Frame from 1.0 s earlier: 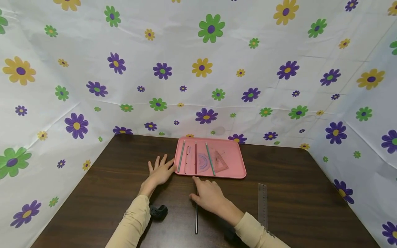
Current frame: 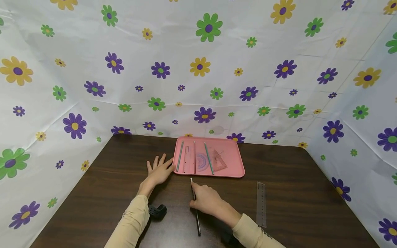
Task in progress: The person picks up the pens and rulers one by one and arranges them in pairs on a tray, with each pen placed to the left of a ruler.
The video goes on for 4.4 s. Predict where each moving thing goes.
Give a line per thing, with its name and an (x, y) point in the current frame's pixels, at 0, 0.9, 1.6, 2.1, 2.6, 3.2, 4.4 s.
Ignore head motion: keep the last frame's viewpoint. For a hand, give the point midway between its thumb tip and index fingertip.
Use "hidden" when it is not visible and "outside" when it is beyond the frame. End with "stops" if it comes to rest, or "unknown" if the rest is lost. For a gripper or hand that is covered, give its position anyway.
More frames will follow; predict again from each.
black pencil with white tip: (195, 207) (197, 201) (202, 192) (208, 183) (214, 176) (222, 167) (227, 160)
right hand: (194, 194) (195, 189) (201, 183) (208, 177) (215, 171) (224, 164) (228, 160)

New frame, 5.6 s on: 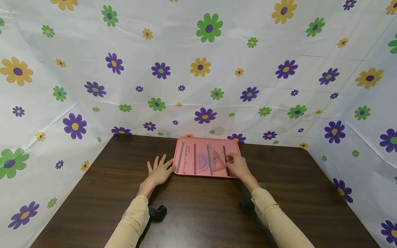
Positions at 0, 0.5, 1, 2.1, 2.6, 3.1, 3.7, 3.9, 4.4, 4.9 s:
right hand: (230, 160) (231, 161) (234, 166) (249, 188) (257, 198) (259, 198) (263, 193) (263, 190) (261, 187) (260, 182)

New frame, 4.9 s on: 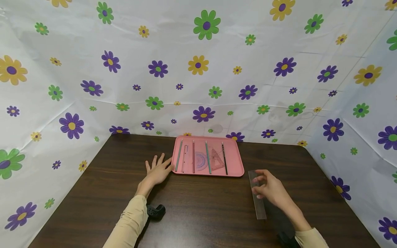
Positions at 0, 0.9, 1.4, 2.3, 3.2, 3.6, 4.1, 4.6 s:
clear straight ruler: (257, 194) (248, 179) (243, 170) (233, 159) (232, 160) (231, 159) (231, 159) (229, 155)
right hand: (258, 181) (250, 167) (244, 160) (236, 151) (233, 154) (232, 157) stops

